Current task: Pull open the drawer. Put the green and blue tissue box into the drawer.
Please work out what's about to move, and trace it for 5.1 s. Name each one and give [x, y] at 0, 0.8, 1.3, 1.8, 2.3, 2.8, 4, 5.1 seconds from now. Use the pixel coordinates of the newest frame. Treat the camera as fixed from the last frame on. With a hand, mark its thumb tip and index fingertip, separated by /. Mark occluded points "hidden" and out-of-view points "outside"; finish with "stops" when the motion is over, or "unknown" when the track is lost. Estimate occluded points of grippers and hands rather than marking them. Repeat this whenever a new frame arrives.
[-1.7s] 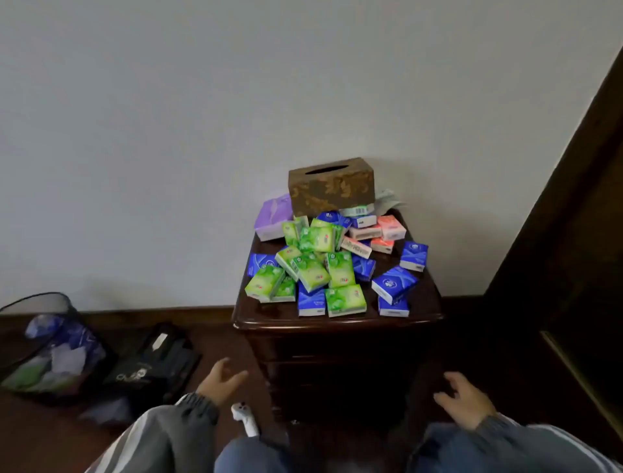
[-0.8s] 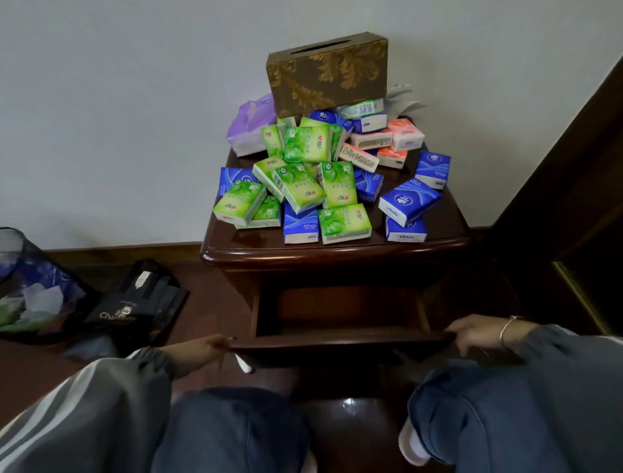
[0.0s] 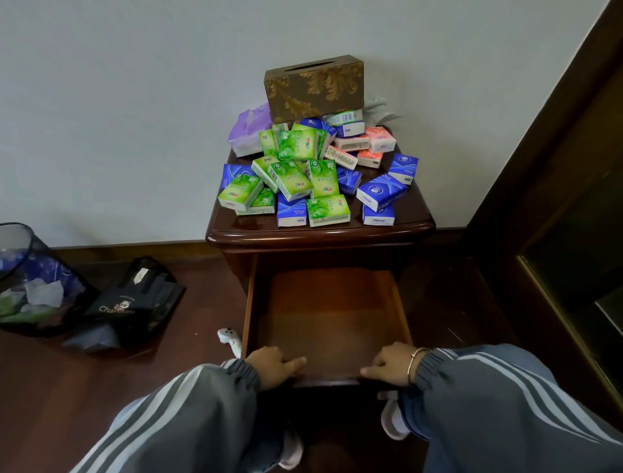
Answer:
green tissue pack: [240, 192] [240, 192] [245, 187] [235, 169] [289, 174] [305, 177] [266, 239] [199, 309]
green tissue pack: [290, 180] [290, 180] [290, 180] [290, 180] [290, 180] [291, 172] [254, 230] [190, 304]
pair of blue tissue packs: [381, 195] [381, 195] [374, 195] [377, 200] [377, 198] [378, 199] [384, 206] [289, 363]
left hand: [305, 356]/[282, 379] [259, 267]/[266, 269] [248, 188]/[223, 188] [239, 172]/[239, 179] [304, 169]/[286, 182] [306, 171]/[292, 175] [261, 231]/[260, 237] [192, 308]/[195, 311]
right hand: [357, 369]/[382, 384] [401, 262]/[392, 253] [358, 207]/[375, 179] [365, 210]/[376, 184] [364, 212]/[375, 185] [364, 210]/[374, 185] [369, 202]/[393, 199] [283, 356]/[298, 347]

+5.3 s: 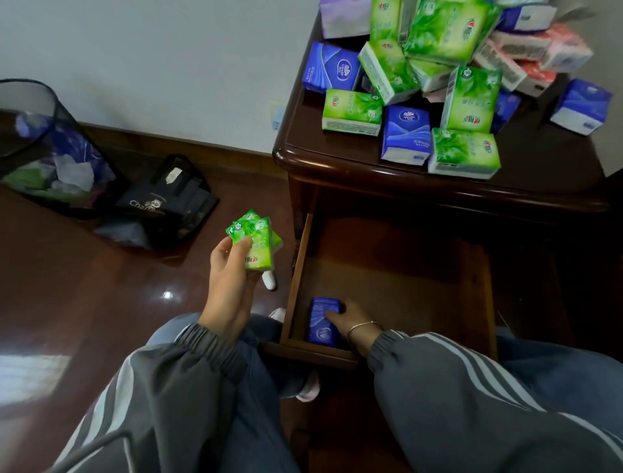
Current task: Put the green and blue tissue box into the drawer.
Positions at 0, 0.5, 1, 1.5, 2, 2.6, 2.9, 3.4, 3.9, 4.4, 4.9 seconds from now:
green tissue pack: [255, 243] [309, 277] [352, 292] [340, 323] [335, 331] [336, 325] stops
green tissue pack: [246, 226] [321, 271] [360, 305] hidden hidden hidden hidden hidden hidden hidden hidden
pair of blue tissue packs: [324, 322] [308, 319] stops
green tissue pack: [471, 98] [471, 98] [471, 98] [471, 98] [471, 98] [471, 98] [471, 98] [471, 98] [477, 102] [493, 85] [431, 177]
green tissue pack: [464, 153] [464, 153] [464, 153] [464, 153] [464, 153] [464, 153] [464, 153] [453, 154] [515, 168] [523, 170] [540, 175]
left hand: [248, 239]/[246, 237] [302, 266]/[303, 255] [302, 267]/[305, 267] [301, 300]/[302, 296] [301, 301]/[301, 292] [294, 299]/[299, 298] [285, 268]/[287, 262] [410, 111]/[398, 104] [492, 107]/[448, 89] [498, 95]/[481, 62] [437, 161]/[444, 158]
right hand: [322, 313]/[326, 309] [336, 259]/[329, 254] [355, 289]/[357, 270] [351, 321]/[345, 312] [319, 306]/[319, 288] [353, 286]/[349, 289] [441, 275]/[432, 257] [458, 183]/[469, 135] [520, 192]/[529, 153] [520, 195]/[541, 160] [524, 217]/[559, 140]

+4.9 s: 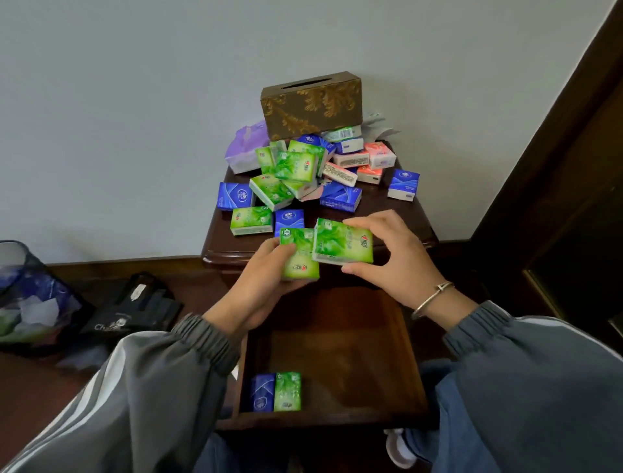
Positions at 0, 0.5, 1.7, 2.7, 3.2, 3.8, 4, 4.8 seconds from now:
green tissue pack: [299, 254] [281, 290] [234, 278] [231, 287] [225, 308] [230, 339] [225, 344] [328, 398]
green tissue pack: [343, 242] [299, 269] [251, 287] [251, 301] [244, 320] [245, 348] [240, 353] [336, 383]
blue tissue pack: [289, 220] [289, 220] [289, 220] [306, 233] [317, 243] [334, 295] [337, 349] [382, 332]
blue tissue pack: [403, 184] [403, 184] [396, 183] [318, 222] [314, 226] [344, 285] [348, 341] [387, 321]
left hand: [294, 244]/[302, 241] [264, 259]/[294, 266] [248, 270]/[257, 262] [247, 283]/[255, 276] [238, 305]/[243, 298] [244, 333]/[248, 328] [241, 338]/[243, 336] [344, 383]/[332, 360]
right hand: [344, 268]/[345, 221] [283, 295]/[306, 254] [376, 190]/[397, 175] [308, 237]/[317, 202] [299, 239]/[333, 203] [325, 289]/[336, 273] [333, 340]/[331, 337] [377, 310]/[382, 313]

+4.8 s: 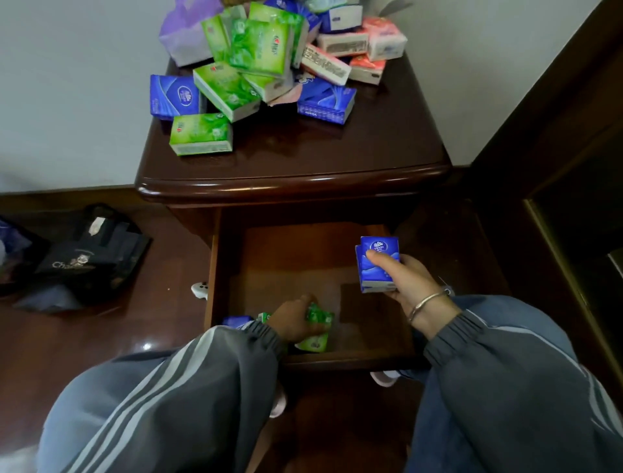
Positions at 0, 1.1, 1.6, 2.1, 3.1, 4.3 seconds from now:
green tissue pack: [310, 338] [293, 337] [294, 340] [295, 342] hidden hidden
green tissue pack: [318, 324] [304, 326] [303, 330] hidden hidden [325, 328]
blue tissue pack: [373, 274] [359, 276] [358, 276] [371, 302] [349, 331] hidden
blue tissue pack: [379, 261] [365, 263] [364, 263] [373, 289] [356, 322] [378, 328]
left hand: [327, 324]/[314, 300] [304, 326]/[306, 304] [302, 327]/[319, 310] [296, 332]/[310, 317] [356, 300]/[347, 306] [320, 344]/[324, 309]
right hand: [369, 251]/[374, 253] [352, 253]/[359, 254] [351, 253]/[359, 254] [359, 283]/[369, 285] [390, 285]/[391, 285] [392, 284]/[389, 295]

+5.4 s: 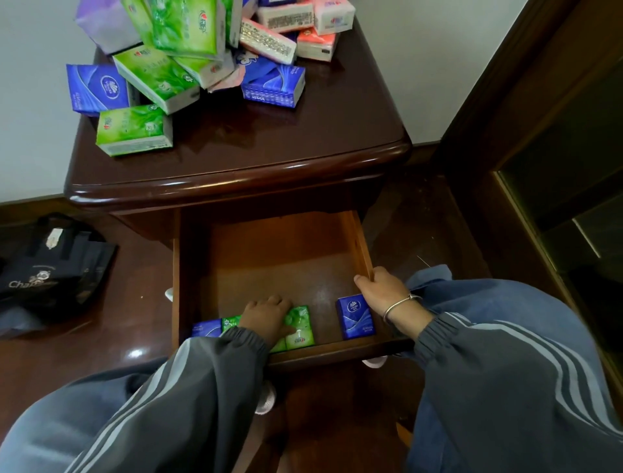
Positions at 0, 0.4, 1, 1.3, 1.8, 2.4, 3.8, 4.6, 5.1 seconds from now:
green tissue pack: [279, 343] [271, 332] stops
green tissue pack: [134, 130] [134, 130] [134, 130] [142, 128] [140, 135] [124, 137] [116, 101] [192, 232] [211, 281]
green tissue pack: [157, 78] [157, 78] [157, 78] [157, 78] [157, 78] [157, 78] [152, 111] [172, 250] [202, 289]
green tissue pack: [187, 26] [187, 26] [187, 26] [180, 22] [185, 34] [188, 19] [199, 19] [330, 299] [324, 313]
green tissue pack: [231, 18] [231, 18] [231, 18] [231, 18] hidden hidden hidden [257, 309] [287, 328]
left hand: [294, 326]/[290, 302] [290, 315]/[288, 293] [132, 169]/[105, 125] [138, 142]/[123, 108] [140, 143]/[117, 116] [131, 140]/[105, 140] [152, 111]/[147, 108] [173, 252]/[180, 236] [204, 290]/[213, 279]
right hand: [355, 273]/[363, 282] [355, 276]/[367, 279] [270, 139]/[267, 118] outside [191, 49]/outside [190, 48]/outside [186, 5]/outside [327, 291]/[328, 281] [321, 306]/[329, 309]

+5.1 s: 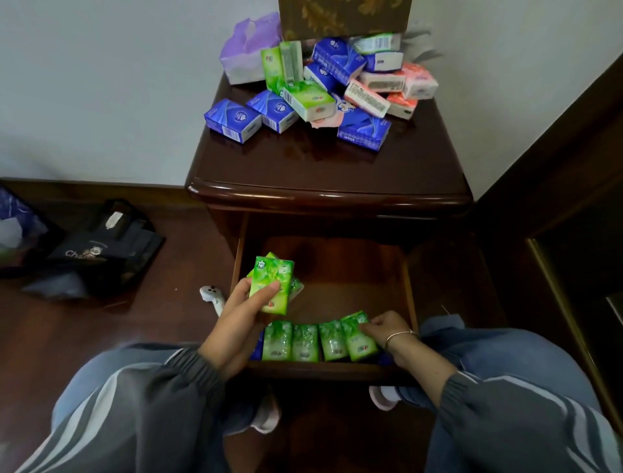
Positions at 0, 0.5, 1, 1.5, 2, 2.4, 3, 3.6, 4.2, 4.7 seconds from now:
green tissue pack: [280, 280] [289, 273] [289, 269] [286, 269] [269, 270] [246, 267] [253, 268] [267, 272] [284, 292] [270, 290]
green tissue pack: [272, 285] [279, 280] [281, 277] [279, 275] [279, 276] [262, 273] [269, 276] [281, 285] [298, 302] [333, 292]
green tissue pack: [359, 335] [381, 306] [378, 345] [357, 339] [356, 326] [330, 323] [328, 344] stops
left hand: [280, 285]/[279, 279] [287, 281]/[287, 275] [289, 278]/[289, 271] [287, 278]/[286, 272] [286, 277]/[281, 274] [270, 272]/[261, 271] [278, 277]/[269, 275] [290, 287]/[280, 287] [309, 303]/[303, 297] [274, 285]/[269, 288]
right hand: [358, 328]/[365, 332] [385, 293]/[390, 289] [357, 320]/[363, 317] [338, 317]/[341, 310] [346, 301]/[349, 304] [333, 319]/[337, 304] [307, 334]/[314, 322] [316, 285]/[311, 291] [310, 297]/[310, 283] [345, 287]/[339, 272]

